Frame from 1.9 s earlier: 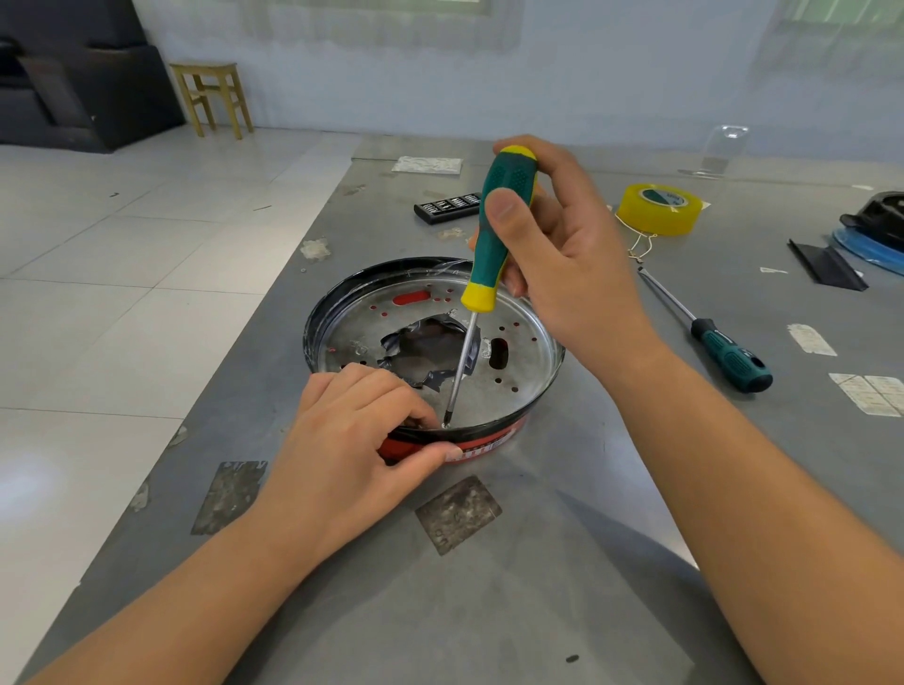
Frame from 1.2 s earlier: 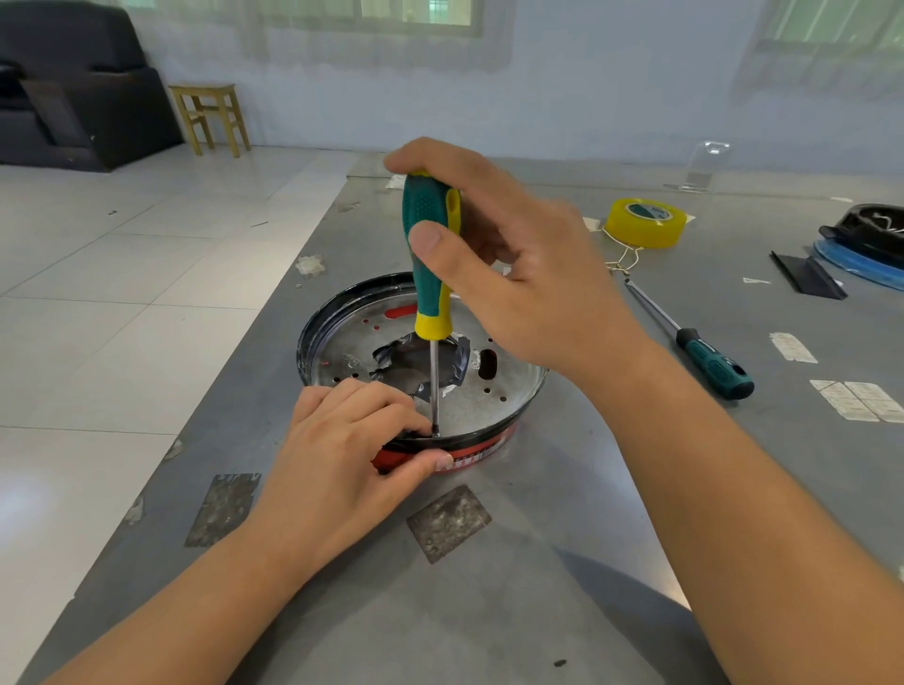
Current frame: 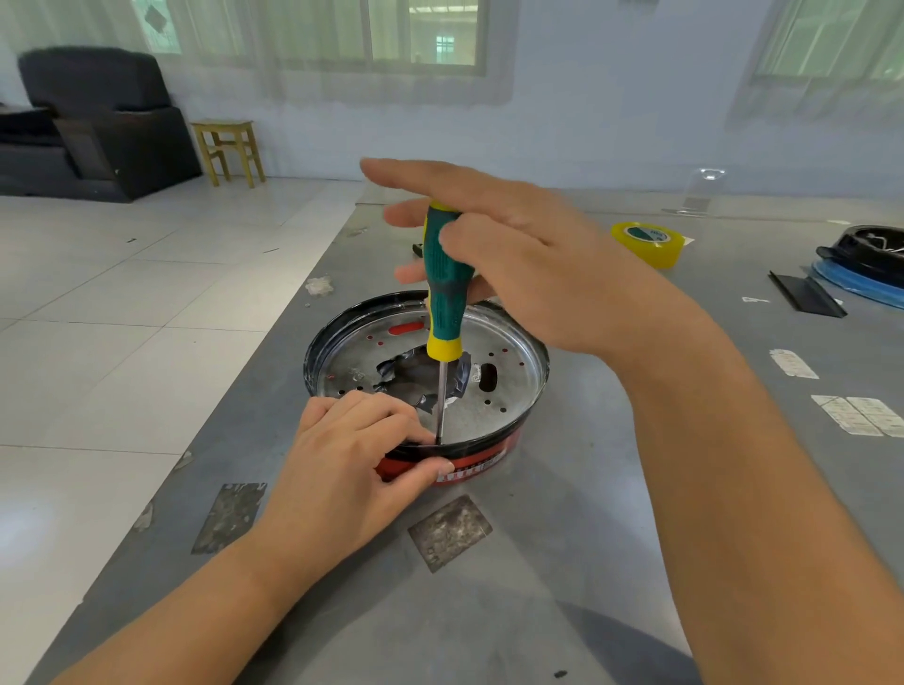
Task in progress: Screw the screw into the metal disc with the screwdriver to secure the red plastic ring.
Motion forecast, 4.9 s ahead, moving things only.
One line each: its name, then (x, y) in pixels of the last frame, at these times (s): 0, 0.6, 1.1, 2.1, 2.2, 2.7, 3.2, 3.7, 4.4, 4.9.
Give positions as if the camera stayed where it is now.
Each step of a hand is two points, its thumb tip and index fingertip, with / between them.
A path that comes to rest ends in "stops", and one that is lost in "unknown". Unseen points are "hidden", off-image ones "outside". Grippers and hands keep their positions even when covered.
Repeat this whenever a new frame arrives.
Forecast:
green and yellow screwdriver: (446, 308) (455, 313) (453, 308) (453, 321) (448, 316) (444, 312) (461, 323) (444, 321) (433, 317) (444, 317)
left hand: (448, 462)/(429, 448) (461, 439)/(422, 453) (458, 461)/(424, 452) (457, 459)/(429, 450) stops
right hand: (444, 222)/(369, 167) (400, 250)/(408, 230) (433, 213)/(402, 182) (403, 232)/(403, 240) (416, 226)/(390, 220) (430, 223)/(384, 194) (415, 249)/(414, 248) (395, 236)/(404, 242) (403, 257)/(379, 222) (422, 263)/(399, 224)

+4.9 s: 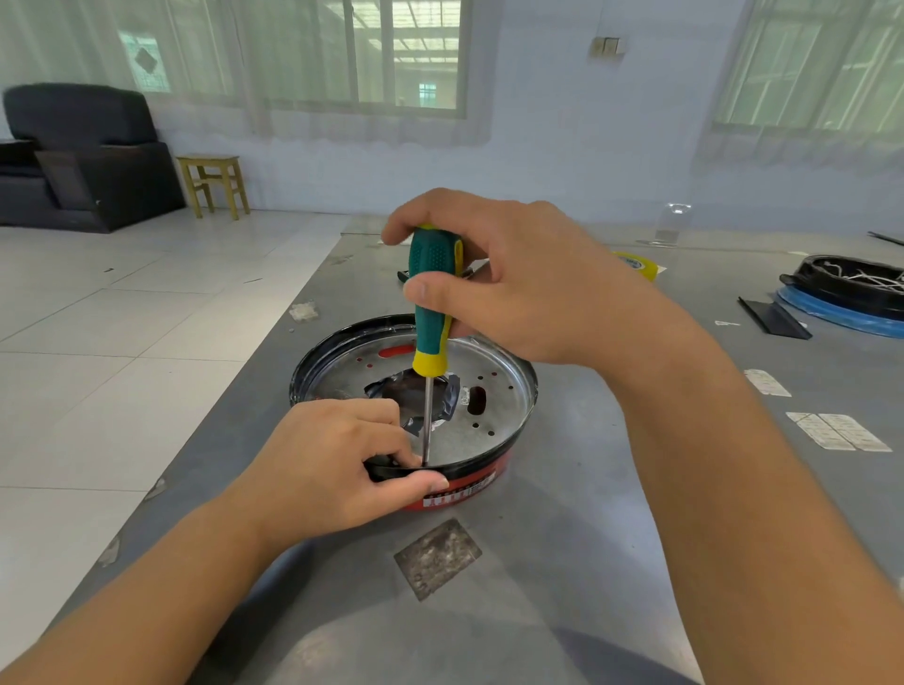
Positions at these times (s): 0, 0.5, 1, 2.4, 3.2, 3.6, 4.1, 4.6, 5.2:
round metal disc with black rim and red plastic ring: (414, 404) (414, 404) (414, 404) (416, 392) (450, 289) (436, 276) (428, 286) stops
green and yellow screwdriver: (432, 332) (437, 336) (438, 338) (564, 385) (597, 403) stops
left hand: (446, 470)/(419, 476) (448, 471)/(420, 476) (445, 482)/(418, 476) (433, 475)/(410, 474) (397, 386)/(295, 317) (410, 357)/(393, 331) (389, 359)/(380, 333) (387, 334)/(377, 325) (389, 337)/(382, 327)
right hand: (410, 278)/(388, 240) (399, 285)/(417, 264) (396, 283)/(416, 262) (560, 364)/(555, 378) (486, 373)/(477, 357) (478, 354)/(466, 353) (472, 375)/(466, 369) (477, 368)/(463, 365) (478, 357)/(464, 372)

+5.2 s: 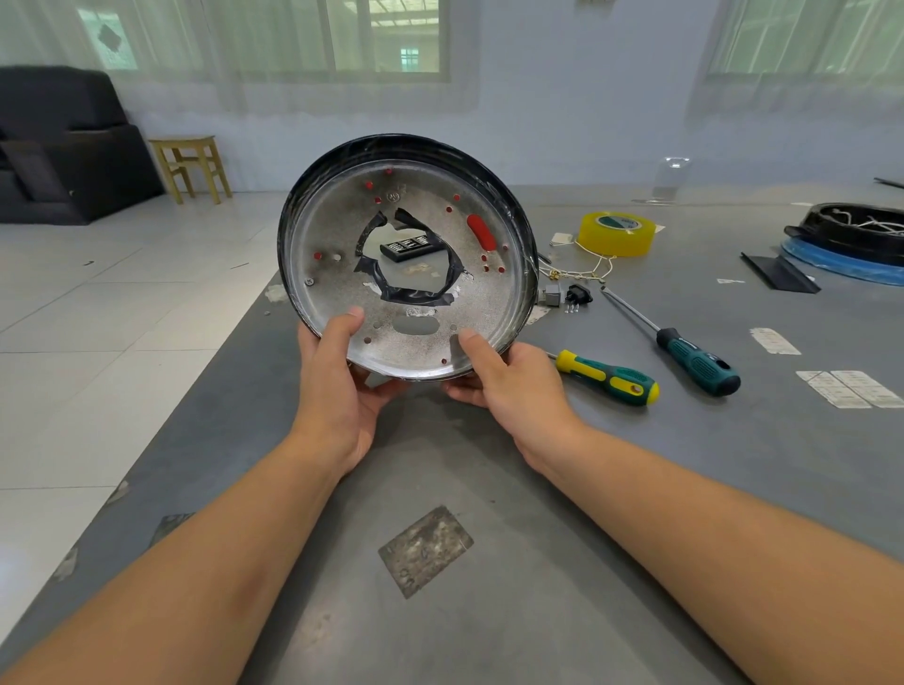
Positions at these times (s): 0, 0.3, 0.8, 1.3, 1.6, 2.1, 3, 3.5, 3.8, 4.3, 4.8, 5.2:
round metal disc with black rim and red plastic ring: (408, 257) (409, 257) (408, 255) (408, 254) (406, 255) (406, 258) (417, 250) (421, 255) (421, 254) (419, 253) (417, 255) (379, 253)
left hand: (362, 314)/(358, 304) (364, 314)/(360, 306) (373, 334)/(364, 315) (371, 349)/(370, 327) (373, 344)/(365, 322) (364, 344)/(352, 310) (402, 355)/(373, 309) (400, 349)/(370, 309) (400, 347)/(370, 306) (397, 338)/(360, 298) (420, 355)/(404, 329) (395, 344)/(371, 325)
right hand: (463, 331)/(450, 347) (463, 332)/(452, 352) (467, 346)/(452, 349) (466, 345)/(452, 343) (462, 347)/(451, 349) (460, 352)/(452, 339) (449, 354)/(433, 341) (452, 357)/(432, 341) (454, 355)/(437, 344) (457, 350)/(436, 342) (461, 342)/(469, 329) (501, 269)/(486, 314)

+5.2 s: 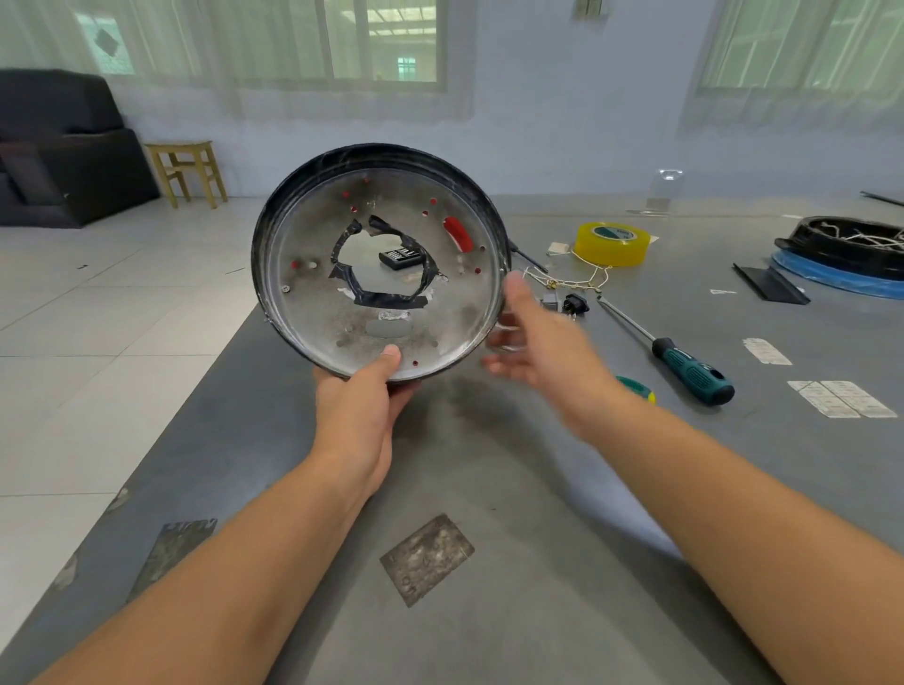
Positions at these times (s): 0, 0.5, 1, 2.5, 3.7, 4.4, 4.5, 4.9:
round metal disc with black rim and red plastic ring: (381, 263) (385, 257) (387, 257) (430, 272) (436, 276) (382, 264) (364, 261) (328, 257)
green and yellow screwdriver: (636, 388) (636, 388) (636, 388) (636, 388) (636, 388) (561, 367) (565, 358) (493, 412)
small metal screw: hidden hidden hidden (426, 375) (431, 375) (408, 364) (392, 363) (362, 358)
left hand: (397, 352)/(373, 334) (397, 344)/(364, 322) (396, 345)/(361, 321) (416, 360)/(373, 324) (415, 355)/(374, 319) (384, 349)/(348, 334) (371, 347)/(334, 332) (342, 342)/(303, 333)
right hand: (502, 280)/(487, 324) (589, 314)/(574, 308) (588, 307)/(579, 308) (431, 371)/(425, 371) (433, 379)/(437, 372) (558, 365)/(567, 363) (559, 353)/(567, 362) (481, 408)/(470, 395)

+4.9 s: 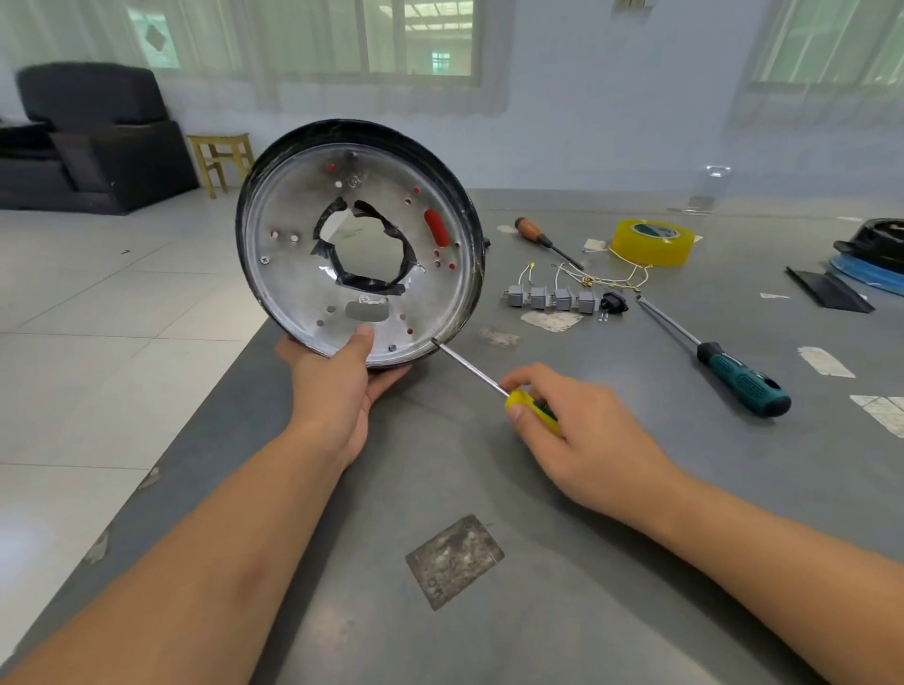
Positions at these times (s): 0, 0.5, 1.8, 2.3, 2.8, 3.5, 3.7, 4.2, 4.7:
round metal disc with black rim and red plastic ring: (362, 244) (384, 247) (409, 243) (428, 242) (438, 240) (453, 240) (459, 244) stops
green and yellow screwdriver: (531, 411) (506, 422) (511, 422) (529, 431) (533, 442) (538, 438) (550, 439) stops
small metal screw: (391, 349) (402, 355) (409, 354) (418, 354) (423, 354) (425, 354) (430, 359) stops
left hand: (372, 331)/(333, 321) (381, 333)/(339, 318) (387, 333)/(339, 304) (398, 326)/(339, 291) (398, 330)/(345, 291) (405, 329)/(347, 283) stops
right hand: (514, 407)/(503, 392) (494, 414)/(474, 390) (495, 411)/(475, 389) (476, 419)/(493, 429) (475, 410)/(495, 435) (492, 396)/(497, 449) (485, 420)/(501, 432) (493, 414)/(503, 439) (506, 391)/(502, 445)

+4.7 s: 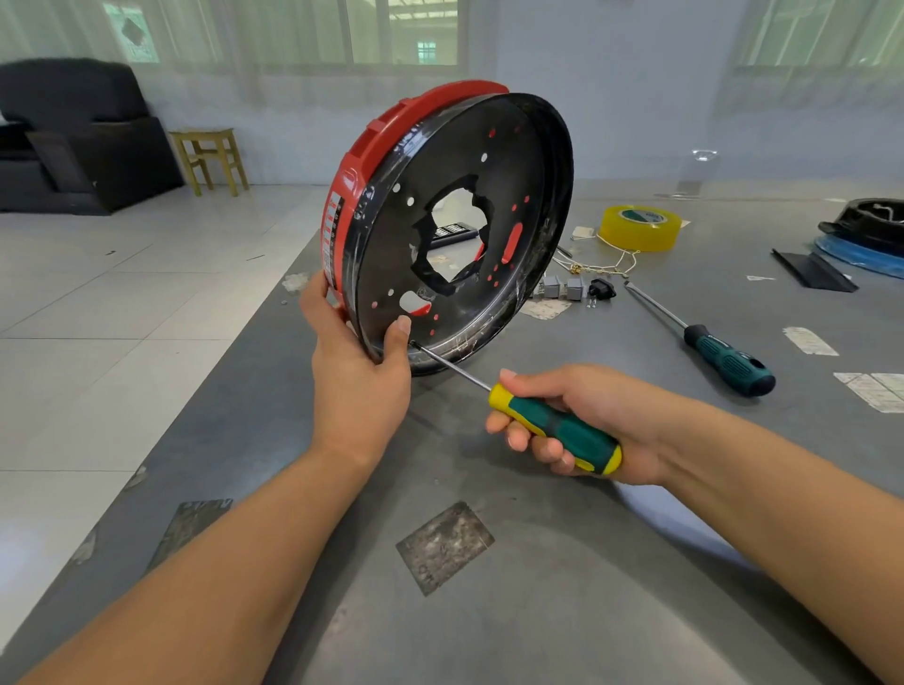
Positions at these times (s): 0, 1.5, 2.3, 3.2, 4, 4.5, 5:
round metal disc with black rim and red plastic ring: (448, 230) (386, 244) (383, 247) (384, 245) (352, 241) (405, 253) (468, 294)
green and yellow screwdriver: (534, 417) (505, 377) (498, 349) (508, 352) (595, 301) (564, 343) (481, 321)
small metal screw: (420, 347) (388, 353) (385, 353) (390, 353) (390, 355) (390, 357) (386, 311)
left hand: (396, 324)/(335, 276) (368, 324)/(311, 296) (365, 330)/(311, 301) (369, 331)/(318, 304) (353, 327)/(302, 312) (320, 284)/(341, 303) (333, 269)/(403, 320)
right hand: (493, 378)/(491, 432) (532, 353)/(527, 340) (527, 361)/(520, 323) (532, 361)/(549, 341) (613, 303)/(623, 289) (582, 332)/(584, 317) (561, 328)/(551, 327)

